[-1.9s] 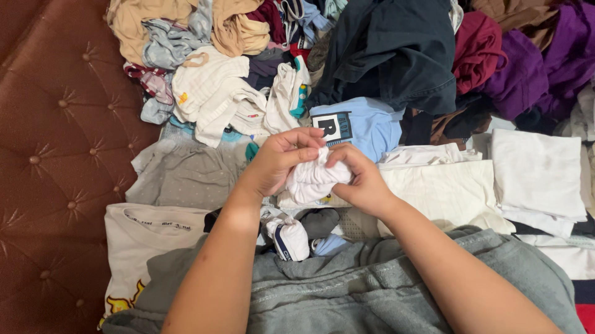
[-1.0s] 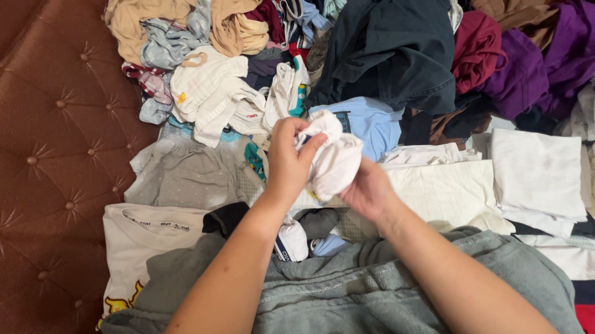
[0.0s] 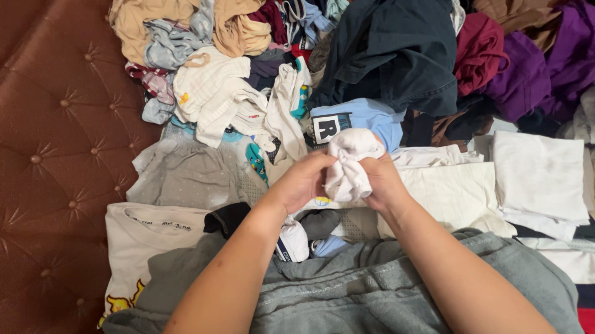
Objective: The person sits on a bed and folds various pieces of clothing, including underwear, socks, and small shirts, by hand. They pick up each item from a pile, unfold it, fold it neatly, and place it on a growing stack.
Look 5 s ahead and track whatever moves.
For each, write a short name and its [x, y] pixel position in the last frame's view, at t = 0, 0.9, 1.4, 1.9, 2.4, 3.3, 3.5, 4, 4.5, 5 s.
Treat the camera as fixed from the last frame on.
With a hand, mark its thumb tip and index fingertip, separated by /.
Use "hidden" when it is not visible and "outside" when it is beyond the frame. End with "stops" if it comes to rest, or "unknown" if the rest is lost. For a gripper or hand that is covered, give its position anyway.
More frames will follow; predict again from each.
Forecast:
white briefs with navy waistband: [351, 165] [358, 163] [332, 168] [338, 162] [360, 150] [370, 158] [343, 149] [337, 152] [322, 159] [328, 152]
left hand: [330, 159]/[342, 155] [340, 175]/[346, 155] [321, 164]/[320, 154] [335, 173]/[331, 160] [339, 173]/[345, 155] [364, 184]/[359, 153] [325, 147]/[313, 133] [312, 146]/[308, 137] [291, 147]/[295, 133] [300, 147]/[297, 146]
right hand: [348, 158]/[348, 137] [353, 165]/[351, 143] [328, 177]/[337, 159] [346, 162]/[342, 145] [361, 152]/[357, 134] [391, 139]/[399, 126] [370, 144]/[361, 128] [359, 155]/[352, 143] [327, 177]/[332, 155] [341, 163]/[348, 151]

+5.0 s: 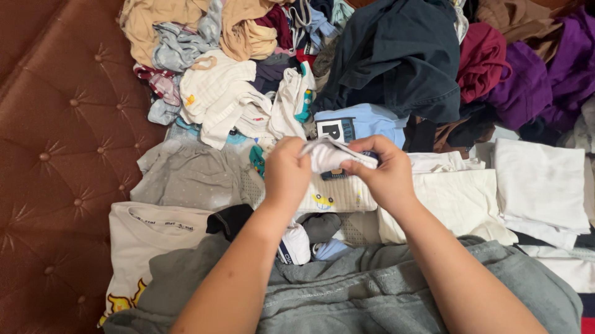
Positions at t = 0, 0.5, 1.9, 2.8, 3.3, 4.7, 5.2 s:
white briefs with navy waistband: [333, 156] [328, 226] [343, 241] stops
white and teal sock: [257, 160] [265, 183] [352, 149] [329, 180] [322, 177] [376, 170] [373, 158]
white and teal sock: [306, 96] [306, 96] [308, 101] [245, 161] [292, 151] [364, 173] [363, 162]
left hand: [305, 151]/[302, 149] [262, 142]/[261, 144] [314, 115]/[306, 108] [224, 145]/[217, 144] [266, 145]/[270, 142] [355, 179]/[352, 154] [346, 181]/[331, 180]
right hand: [344, 167]/[352, 155] [367, 226]/[351, 221] [356, 150]/[355, 148] [336, 172]/[327, 161] [348, 155]/[318, 165] [384, 142]/[374, 134] [400, 129]/[406, 110]

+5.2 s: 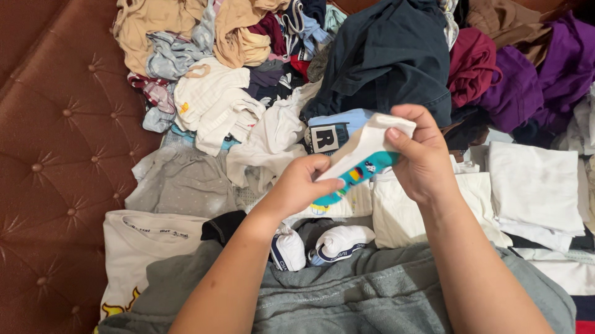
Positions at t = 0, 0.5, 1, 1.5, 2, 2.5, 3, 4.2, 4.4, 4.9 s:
white and teal sock: [361, 161] [315, 152] [341, 152] [334, 160] [346, 163] [344, 159] [341, 167] [303, 229] [312, 239] hidden
white and teal sock: [358, 165] [315, 152] [341, 154] [334, 160] [346, 163] [344, 159] [341, 167] [303, 229] [312, 239] hidden
white cloth with pale blue trim: [271, 139] [271, 139] [271, 139] [271, 139] [271, 139] [271, 139] [271, 139] [276, 134] [276, 130] [301, 168]
left hand: [342, 184]/[327, 183] [310, 153]/[313, 140] [331, 166]/[339, 157] [326, 160]/[322, 150] [328, 171]/[337, 167] [335, 170]/[328, 157] [318, 180]/[323, 164] [271, 155]/[268, 153] [259, 144]/[257, 141] [348, 216]/[363, 194]
right hand: [392, 133]/[398, 114] [346, 158]/[321, 159] [346, 162]/[344, 142] [336, 169]/[341, 151] [343, 173]/[343, 153] [335, 169]/[338, 151] [357, 160]/[349, 140] [316, 232]/[310, 216] [322, 237]/[318, 220] [343, 158]/[301, 184]

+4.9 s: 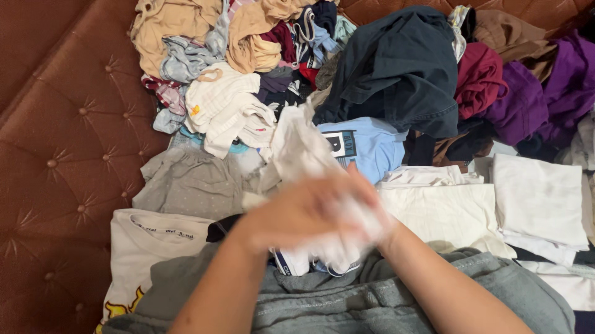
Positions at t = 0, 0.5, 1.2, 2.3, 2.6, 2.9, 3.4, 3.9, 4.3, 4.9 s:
white cloth with pale blue trim: [311, 176] [335, 226] [281, 201] [347, 52] [399, 96] [364, 214] [383, 167] [361, 311] [357, 234] [349, 234]
left hand: [355, 226]/[370, 204] [325, 185]/[332, 194] [250, 194]/[268, 130] outside [208, 102]/[191, 79] [224, 246]/[235, 218] [125, 228]/[92, 212] outside [266, 197]/[270, 181] [317, 279]/[332, 236]
right hand: [349, 168]/[307, 191] [384, 167]/[339, 164] [341, 205]/[312, 176] outside outside/[586, 90] [539, 204]/[519, 198] outside outside/[507, 328] [433, 235]/[431, 191] [350, 271]/[347, 228]

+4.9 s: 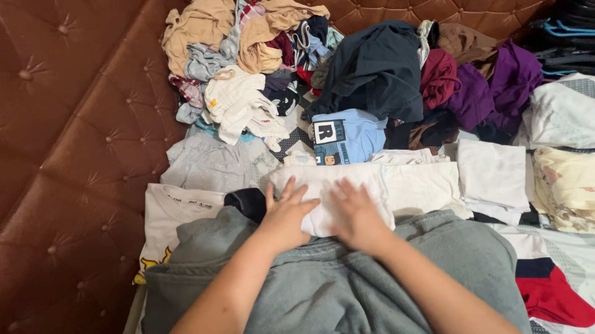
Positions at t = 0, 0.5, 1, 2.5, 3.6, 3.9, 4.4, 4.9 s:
white cloth with pale blue trim: [332, 198] [319, 197] [281, 207] [353, 166] [313, 165] [316, 158] [319, 144] [319, 144]
left hand: [306, 237]/[318, 200] [306, 198]/[304, 184] [308, 195]/[307, 165] [300, 172]/[308, 161] [331, 205]/[327, 165] [336, 201]/[323, 162] [252, 124]/[239, 106] [212, 111]/[205, 105]
right hand: [334, 230]/[330, 192] [336, 201]/[337, 177] [322, 196]/[314, 156] [392, 159]/[381, 149] [337, 181]/[338, 171] [314, 183]/[319, 158] [297, 202]/[290, 178] [295, 216]/[285, 191]

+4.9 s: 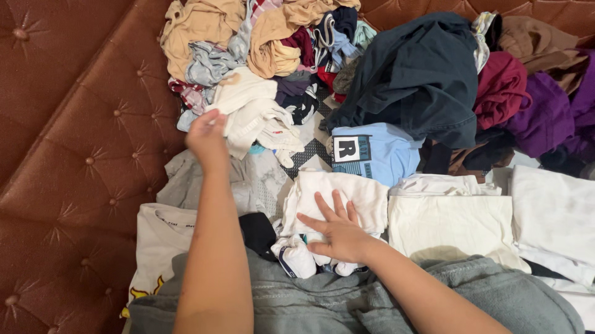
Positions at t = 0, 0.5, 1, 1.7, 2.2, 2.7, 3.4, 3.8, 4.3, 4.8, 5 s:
white cloth with colorful print: [232, 96] [197, 88] [382, 167] [416, 170] [367, 192] [390, 162] [370, 168] [366, 160] [341, 205] [341, 189] [337, 204]
cream muslin cloth: [263, 127] [247, 160] [254, 175] stops
left hand: [223, 120]/[215, 113] [154, 103]/[146, 100] [365, 162]/[349, 94] [321, 137]/[325, 129] [333, 142]/[353, 161] [333, 149]/[347, 139] [279, 129]/[286, 125] [274, 125]/[276, 127] [279, 197]/[284, 199] [305, 187]/[300, 151] [295, 200]/[297, 162]
right hand: [309, 250]/[299, 217] [316, 218]/[315, 188] [401, 176]/[368, 154] [499, 208]/[457, 156] [408, 172]/[373, 157] [389, 191]/[387, 167] [446, 177]/[449, 165] [456, 176]/[455, 167] [402, 208]/[393, 203] [378, 204]/[375, 186] [377, 230]/[376, 226]

